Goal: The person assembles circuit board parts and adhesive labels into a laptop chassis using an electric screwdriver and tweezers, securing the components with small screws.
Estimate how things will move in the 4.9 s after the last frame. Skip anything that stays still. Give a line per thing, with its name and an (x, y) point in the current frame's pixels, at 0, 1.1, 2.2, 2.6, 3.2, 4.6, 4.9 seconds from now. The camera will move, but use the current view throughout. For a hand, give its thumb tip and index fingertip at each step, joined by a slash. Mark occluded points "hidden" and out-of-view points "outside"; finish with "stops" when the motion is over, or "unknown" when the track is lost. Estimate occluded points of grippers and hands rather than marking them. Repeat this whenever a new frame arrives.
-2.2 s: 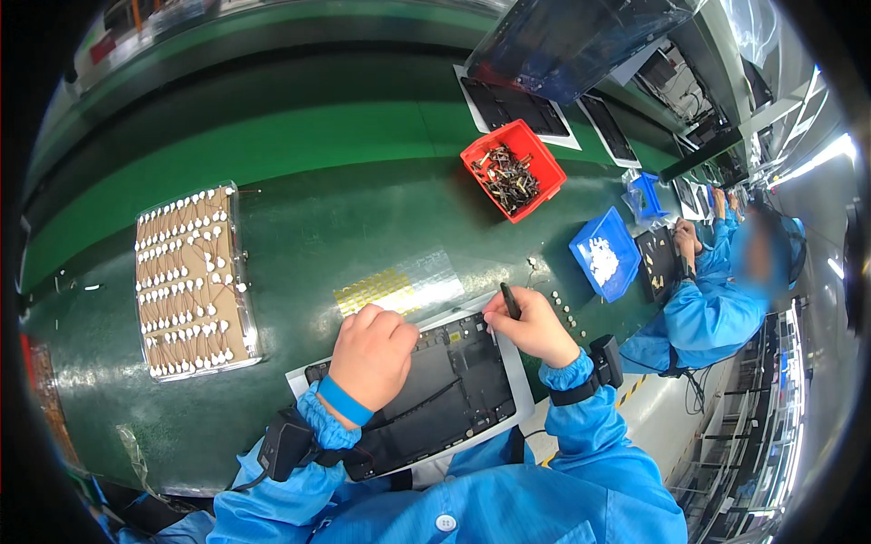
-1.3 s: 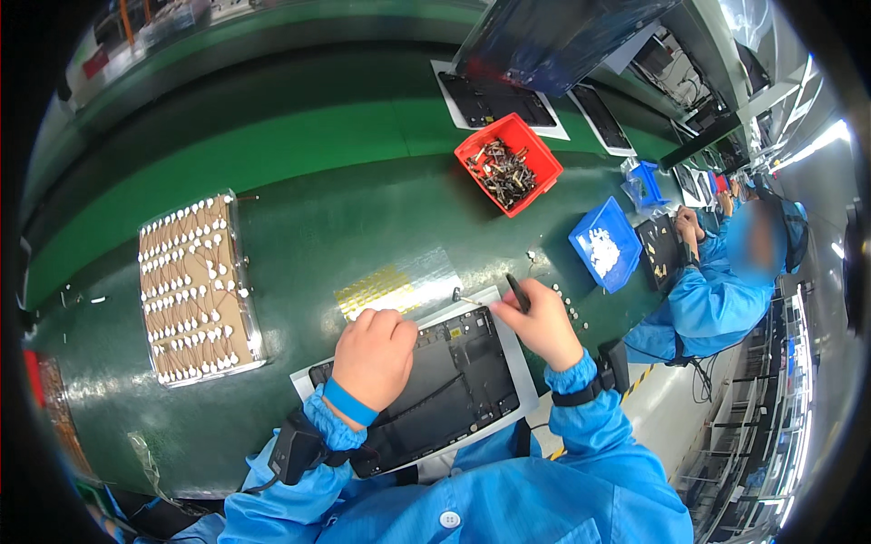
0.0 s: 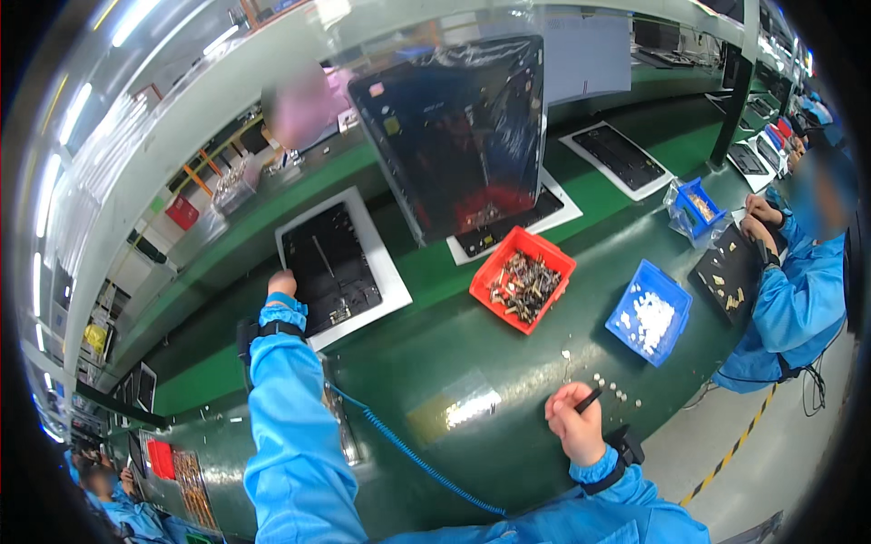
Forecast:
black tweezers: (587, 401) (553, 425) (640, 402) (654, 408) (546, 510) (560, 398) (560, 399)
black chassis on white foam sheet: (506, 218) (427, 252) (480, 498) (492, 491) (478, 489) stops
left hand: (289, 277)/(289, 277) (359, 262)/(351, 261) (506, 426)/(508, 416) (508, 431)/(509, 412) (489, 445)/(486, 429) (488, 445)/(475, 419) (488, 446)/(475, 419)
right hand: (555, 405)/(558, 398) (527, 429)/(529, 423) (633, 404)/(641, 399) (641, 409)/(647, 404) (541, 514)/(537, 507) (543, 415)/(546, 412) (543, 414)/(547, 412)

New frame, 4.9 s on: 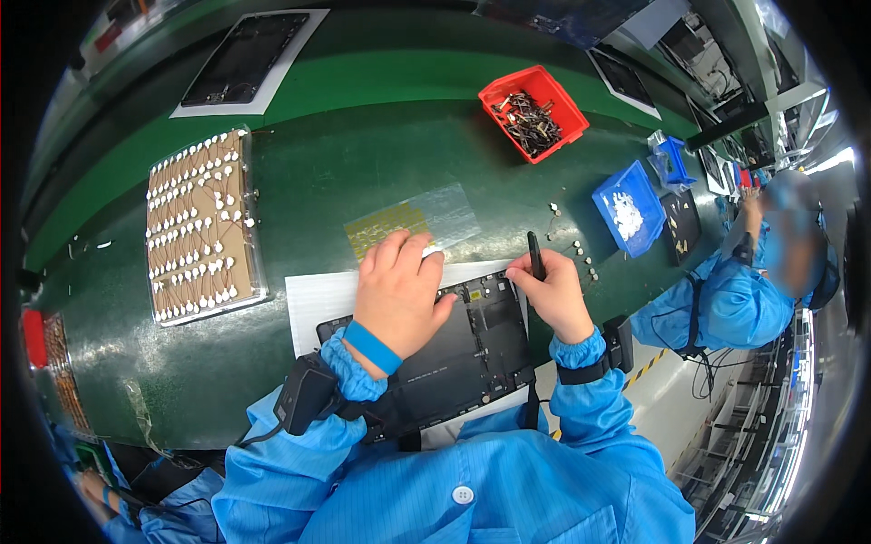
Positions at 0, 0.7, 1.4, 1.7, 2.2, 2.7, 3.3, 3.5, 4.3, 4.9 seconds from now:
black tweezers: (535, 257) (516, 222) (480, 225) (479, 225) (485, 222) (507, 296) (506, 297) (506, 297) (504, 300) (493, 300)
right hand: (510, 271)/(514, 270) (488, 219)/(483, 212) (448, 228)/(461, 220) (448, 229)/(460, 223) (455, 226)/(466, 221) (479, 302)/(496, 293) (479, 303)/(493, 296) (479, 304)/(494, 297) (470, 305)/(484, 297) (462, 298)/(479, 296)

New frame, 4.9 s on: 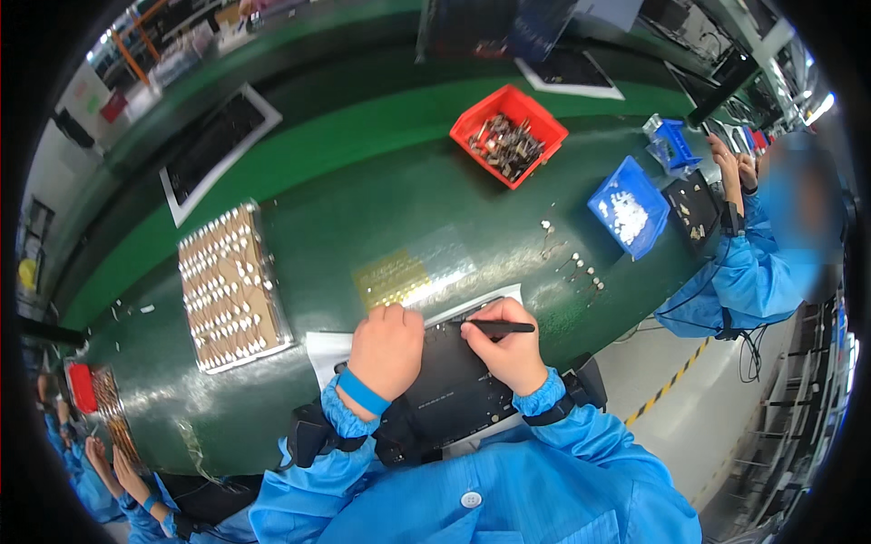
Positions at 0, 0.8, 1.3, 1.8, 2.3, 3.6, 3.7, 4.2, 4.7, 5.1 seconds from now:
black tweezers: (495, 326) (601, 304) (603, 316) (601, 322) (625, 320) (518, 417) (514, 419) (498, 413) (559, 223) (510, 125)
black chassis on white foam sheet: (435, 381) (297, 127) (288, 121) stops
black chassis on white foam sheet: (569, 68) (569, 68) (569, 68) (569, 68) (444, 91) (448, 396) (445, 396) (439, 392) stops
left hand: (415, 337)/(411, 328) (243, 152)/(240, 151) (424, 99)/(430, 88) (481, 98)/(480, 98) (309, 66)/(326, 57) (455, 315)/(454, 292) (452, 317)/(449, 295) (456, 315)/(447, 298) (458, 326)/(448, 290) (461, 330)/(453, 294)
right hand: (466, 328)/(482, 324) (579, 301)/(600, 296) (585, 311)/(606, 308) (582, 316)/(599, 314) (605, 309)/(618, 304) (501, 424)/(501, 418) (497, 426)/(496, 419) (494, 420)/(503, 416) (536, 235)/(545, 228) (516, 135)/(517, 127)

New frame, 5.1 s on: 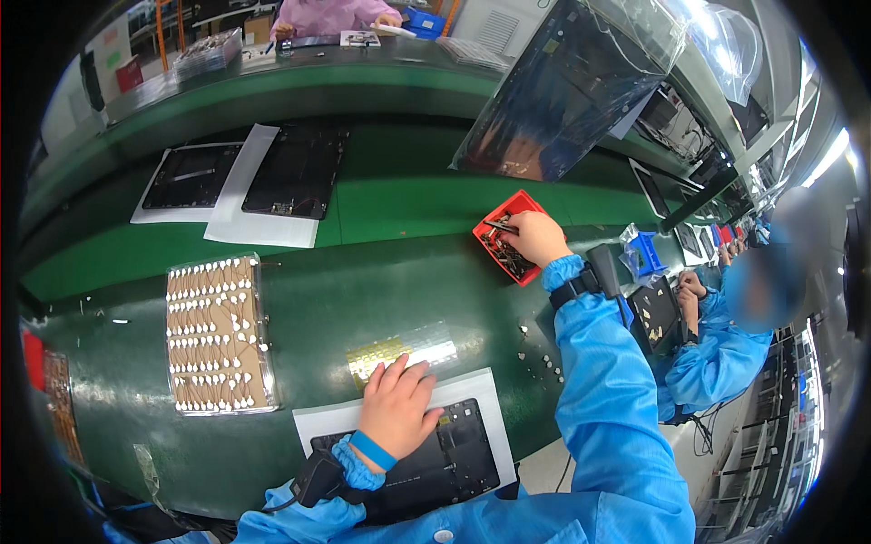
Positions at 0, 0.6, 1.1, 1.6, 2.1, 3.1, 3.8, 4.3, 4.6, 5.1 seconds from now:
black tweezers: (502, 227) (488, 254) (490, 256) (490, 254) (539, 308) (510, 357) (459, 350) (460, 353) (460, 353) (489, 380)
right hand: (506, 238)/(508, 230) (496, 266)/(499, 257) (497, 273)/(499, 260) (498, 270)/(501, 259) (513, 319)/(513, 316) (484, 369)/(484, 369) (431, 354)/(443, 348) (434, 355)/(447, 354) (434, 355)/(447, 354) (463, 382)/(477, 379)

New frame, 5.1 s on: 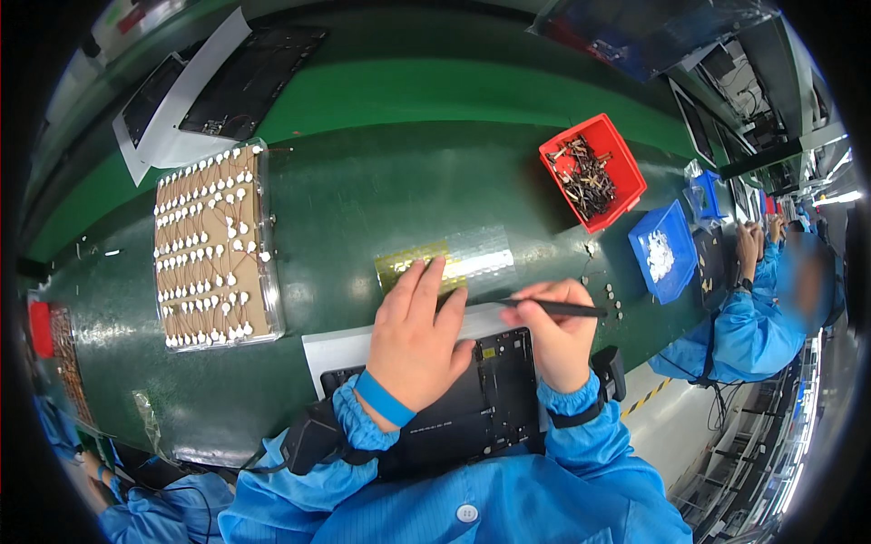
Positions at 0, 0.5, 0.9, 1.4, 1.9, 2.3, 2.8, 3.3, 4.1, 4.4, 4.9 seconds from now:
black tweezers: (551, 307) (521, 356) (517, 357) (518, 356) (516, 358) (517, 363) (628, 386) (644, 341) (669, 235) (575, 182) (558, 177)
black chassis on white foam sheet: (438, 404) (438, 404) (438, 404) (438, 404) (438, 404) (431, 404) (426, 369) (314, 74) (250, 91) stops
red bin of small parts: (592, 173) (592, 173) (592, 173) (592, 173) (592, 173) (592, 173) (592, 173) (592, 173) (597, 146) (570, 121) (560, 130)
left hand: (463, 344)/(462, 296) (435, 353)/(441, 346) (431, 355)/(436, 349) (427, 364)/(446, 356) (417, 355)/(425, 330) (422, 351)/(418, 341) (400, 328)/(391, 321) (283, 41)/(285, 47) (582, 168)/(572, 167) (558, 135)/(545, 136) (551, 158)/(540, 160)
right hand: (519, 306)/(536, 304) (488, 356)/(507, 353) (483, 357)/(505, 355) (483, 356)/(502, 351) (479, 359)/(499, 355) (480, 359)/(501, 358) (604, 371)/(623, 371) (636, 328)/(647, 334) (669, 231)/(671, 223) (597, 192)/(591, 186) (581, 179)/(579, 176)

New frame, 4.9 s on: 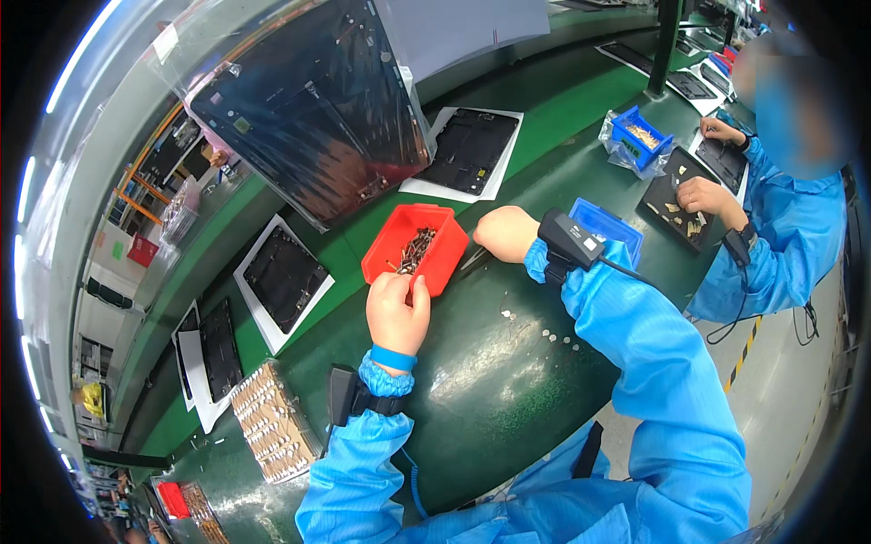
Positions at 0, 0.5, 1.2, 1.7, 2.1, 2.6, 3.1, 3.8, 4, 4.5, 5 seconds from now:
black tweezers: (474, 258) (487, 280) (493, 276) (490, 270) (486, 273) (470, 256) (570, 181) (570, 328) (562, 328) (564, 314) (609, 295)
black chassis on white foam sheet: (467, 151) (467, 151) (467, 151) (467, 151) (467, 151) (467, 151) (467, 151) (467, 151) (467, 151) (379, 201) (252, 524)
red bin of small parts: (415, 250) (405, 254) (413, 259) (416, 263) (413, 258) (415, 268) (441, 261) (473, 263) stops
left hand: (418, 279)/(413, 285) (407, 284)/(403, 289) (423, 296)/(417, 297) (427, 303)/(421, 304) (430, 299)/(424, 302) (435, 307)/(429, 312) (472, 308)/(461, 304) (359, 232)/(353, 230) (362, 227)/(354, 226) (333, 191)/(318, 209) (233, 402)/(223, 384)
right hand: (494, 244)/(492, 243) (491, 262)/(491, 257) (496, 257)/(498, 255) (496, 255)/(496, 249) (490, 253)/(488, 248) (488, 255)/(484, 242) (557, 191)/(562, 187) (535, 327)/(533, 321) (530, 327)/(529, 322) (533, 312)/(533, 302) (580, 282)/(581, 280)

